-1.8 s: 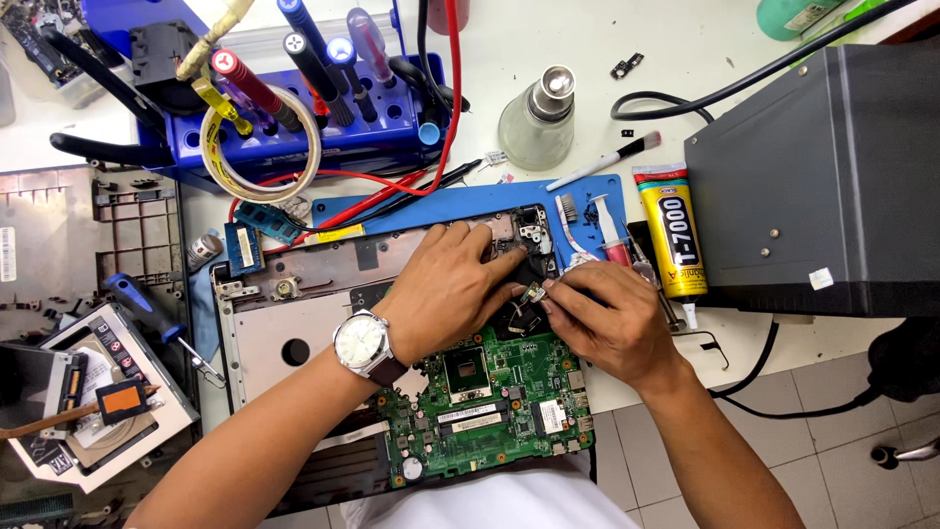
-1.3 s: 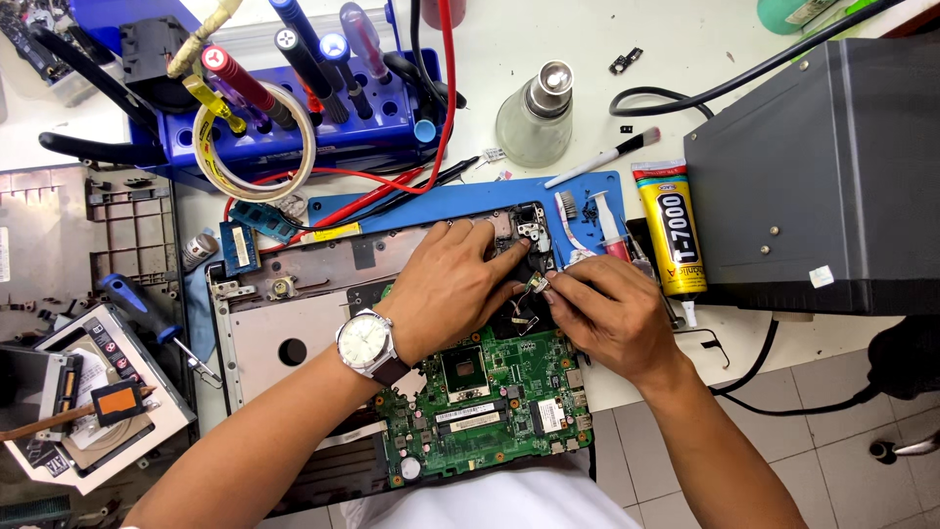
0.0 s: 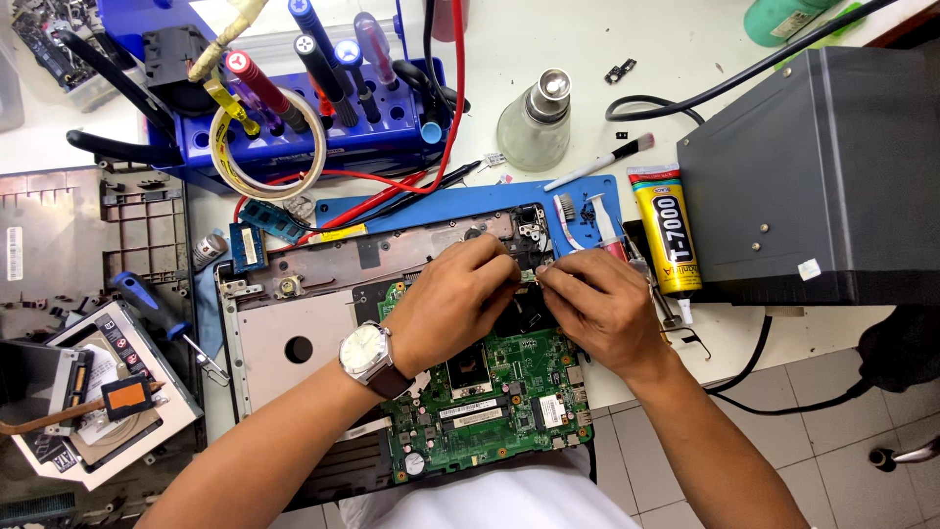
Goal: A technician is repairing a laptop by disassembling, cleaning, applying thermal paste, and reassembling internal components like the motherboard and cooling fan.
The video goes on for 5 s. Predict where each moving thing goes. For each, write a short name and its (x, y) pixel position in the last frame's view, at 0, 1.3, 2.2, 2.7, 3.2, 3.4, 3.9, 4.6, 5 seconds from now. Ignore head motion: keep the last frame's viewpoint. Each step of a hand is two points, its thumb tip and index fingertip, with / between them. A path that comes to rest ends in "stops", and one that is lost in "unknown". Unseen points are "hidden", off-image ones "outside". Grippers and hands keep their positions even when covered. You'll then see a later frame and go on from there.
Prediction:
thin laptop cable with connector: (524, 282) (507, 286) (512, 283) (517, 286) (509, 285) (510, 285) (488, 279) (479, 295) (476, 299)
left hand: (509, 291)/(505, 284) (495, 264)/(494, 266) (503, 270)/(503, 266) (508, 263)/(509, 260) (496, 272)/(500, 267) (497, 277)/(499, 271) (466, 304)/(469, 294) (455, 295)/(456, 287) (446, 323)/(450, 319)
right hand: (541, 273)/(540, 279) (550, 280)/(538, 243) (549, 283)/(541, 273) (545, 282)/(539, 272) (532, 313)/(524, 297) (528, 298)/(526, 278) (506, 312)/(495, 303) (503, 293)/(509, 292) (494, 298)/(502, 295)

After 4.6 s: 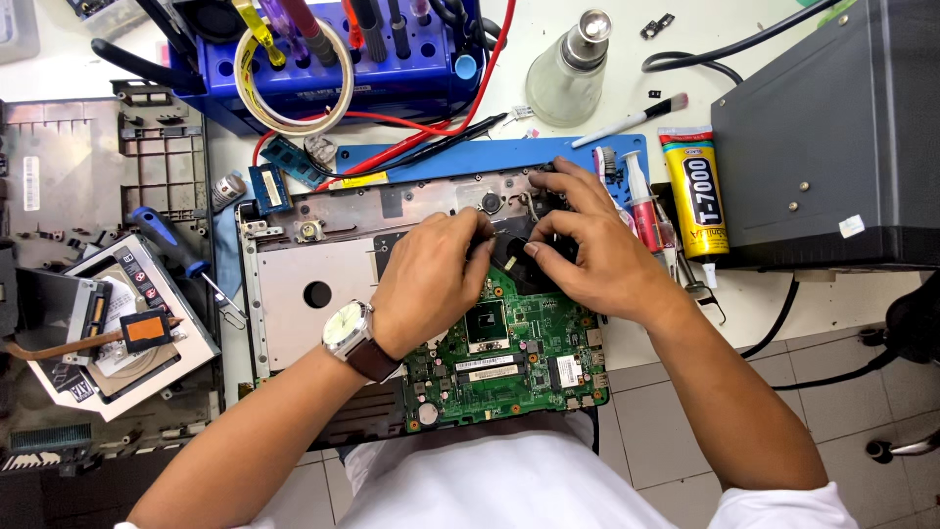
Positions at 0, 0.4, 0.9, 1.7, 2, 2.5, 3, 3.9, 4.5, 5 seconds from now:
thin laptop cable with connector: (507, 250) (503, 254) (500, 260) (512, 250) (520, 242) (527, 246) (520, 245) (541, 237) (574, 255) (546, 248)
left hand: (482, 249)/(483, 241) (471, 276)/(476, 272) (488, 263)/(489, 255) (505, 250)/(508, 223) (507, 253)/(508, 246) (507, 268)/(505, 259) (502, 265)/(505, 264) (529, 272)/(525, 258) (541, 241)/(544, 242) (505, 282)/(499, 256)
right hand: (530, 250)/(535, 250) (520, 255)/(528, 252) (517, 249)/(519, 248) (522, 250)/(512, 237) (532, 244)/(537, 237) (534, 238)/(550, 238) (526, 257)/(529, 255) (560, 234)/(559, 229) (602, 245)/(590, 234) (554, 234)/(543, 224)

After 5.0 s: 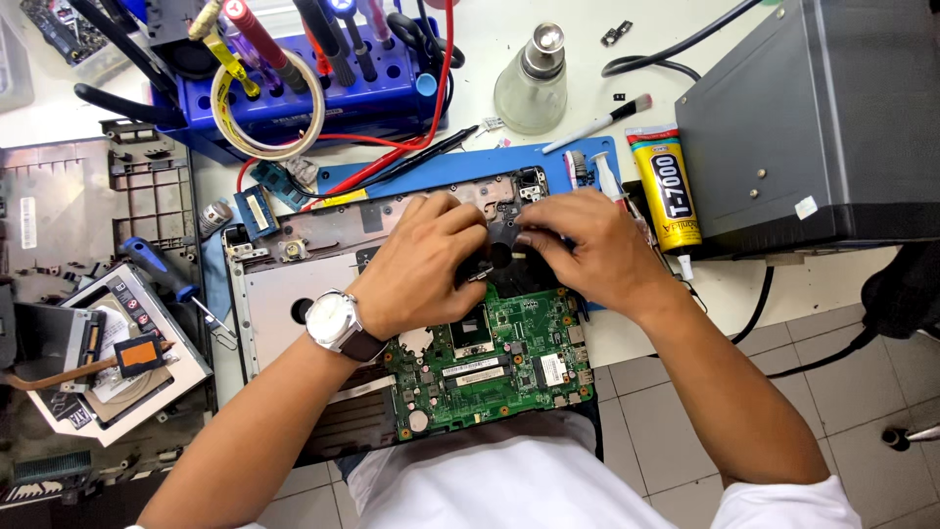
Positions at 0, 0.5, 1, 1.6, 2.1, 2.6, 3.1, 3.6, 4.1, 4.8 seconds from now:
thin laptop cable with connector: (519, 248) (523, 233) (518, 218) (515, 215) (524, 216) (526, 214) (522, 213) (526, 210) (532, 219) (530, 220)
left hand: (482, 284)/(474, 259) (520, 242)/(510, 226) (508, 233)/(498, 235) (509, 229)/(492, 233) (515, 228)/(499, 225) (520, 228)/(500, 228) (517, 227)/(496, 236) (525, 222)/(501, 235) (514, 213)/(505, 211) (515, 212)/(519, 203)
right hand: (524, 234)/(513, 225) (528, 223)/(522, 206) (532, 227)/(527, 192) (543, 221)/(534, 214) (545, 232)/(542, 231) (543, 224)/(536, 197) (538, 226)/(536, 200) (547, 205)/(540, 193) (543, 195)/(547, 199) (543, 197)/(547, 199)

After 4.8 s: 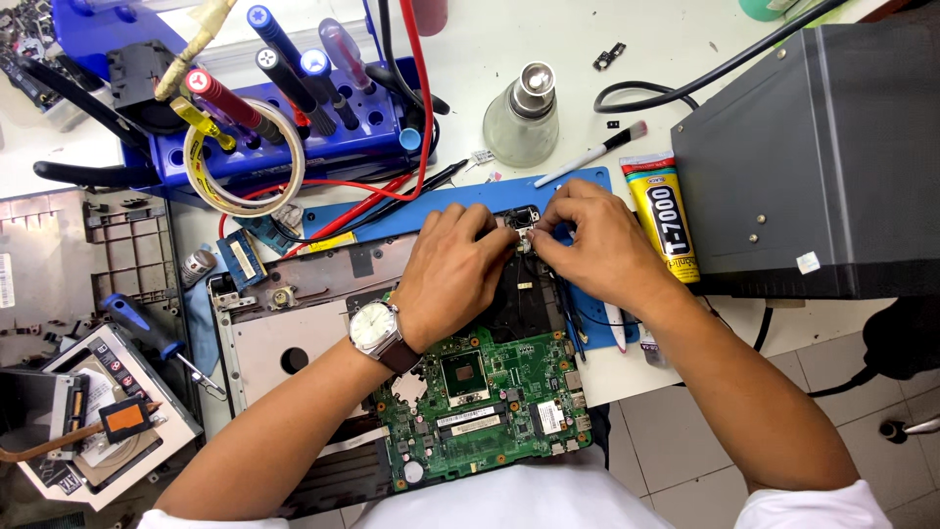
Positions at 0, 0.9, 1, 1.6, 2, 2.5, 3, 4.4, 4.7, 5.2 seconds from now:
left hand: (507, 253)/(511, 244) (507, 255)/(510, 237) (506, 256)/(509, 239) (514, 263)/(499, 264) (523, 255)/(504, 256) (520, 250)/(506, 258) (505, 246)/(499, 250) (505, 243)/(493, 264) (504, 240)/(492, 261) (507, 242)/(494, 249)
right hand: (536, 235)/(541, 236) (539, 261)/(529, 242) stops

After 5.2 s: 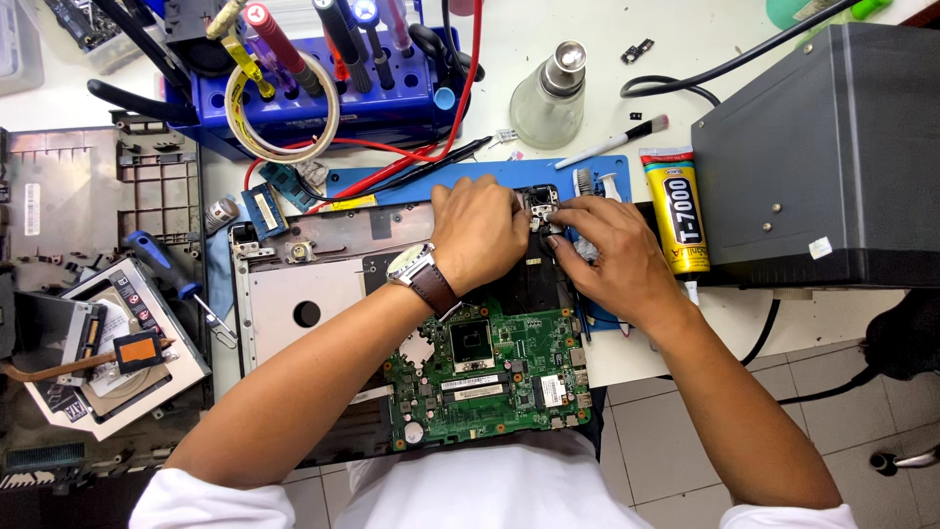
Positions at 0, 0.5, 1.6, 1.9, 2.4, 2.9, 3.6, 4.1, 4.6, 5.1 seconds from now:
left hand: (524, 218)/(509, 226) (529, 220)/(511, 228) (528, 219)/(517, 227) (527, 235)/(534, 220) (527, 234)/(529, 224) (526, 238)/(529, 222) (523, 233)/(524, 228) (520, 227)/(518, 225) (524, 228)/(522, 220) (522, 218)/(521, 214)

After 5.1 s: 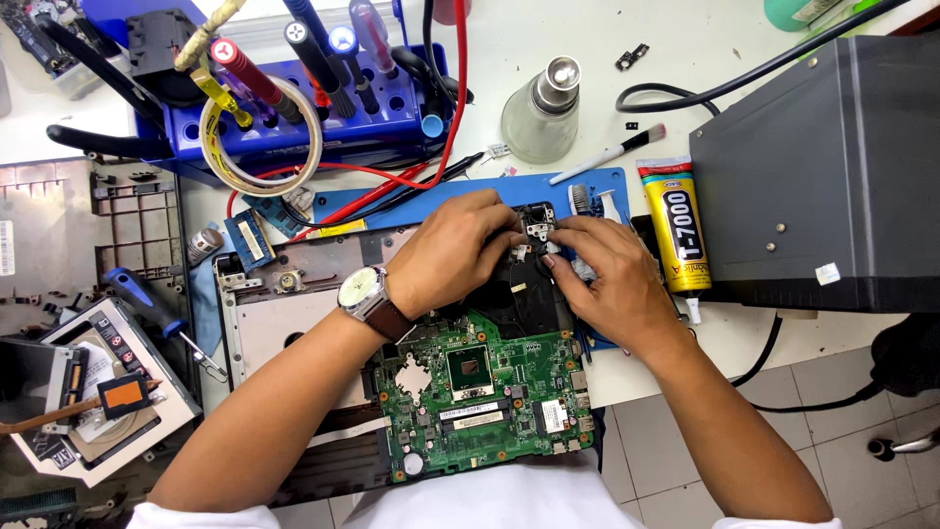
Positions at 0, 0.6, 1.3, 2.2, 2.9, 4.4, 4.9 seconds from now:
open laptop with green motherboard: (404, 350) (407, 348) (418, 352) (416, 394) (426, 366) (420, 428) (435, 472)
blue RAM stick with white label: (250, 240) (250, 240) (250, 240) (244, 276) (243, 214) (251, 297) (251, 297)
left hand: (516, 239)/(515, 234) (470, 249)/(450, 214) (483, 218)/(463, 227) (433, 258)/(417, 269) (443, 289)/(420, 251) (475, 310)/(440, 310) (498, 353)/(464, 362)
right hand: (550, 256)/(548, 236) (550, 255)/(547, 238) (558, 260)/(561, 247) (283, 282)/(286, 268) (284, 210)/(289, 212) (546, 285)/(545, 255) (585, 330)/(573, 294)

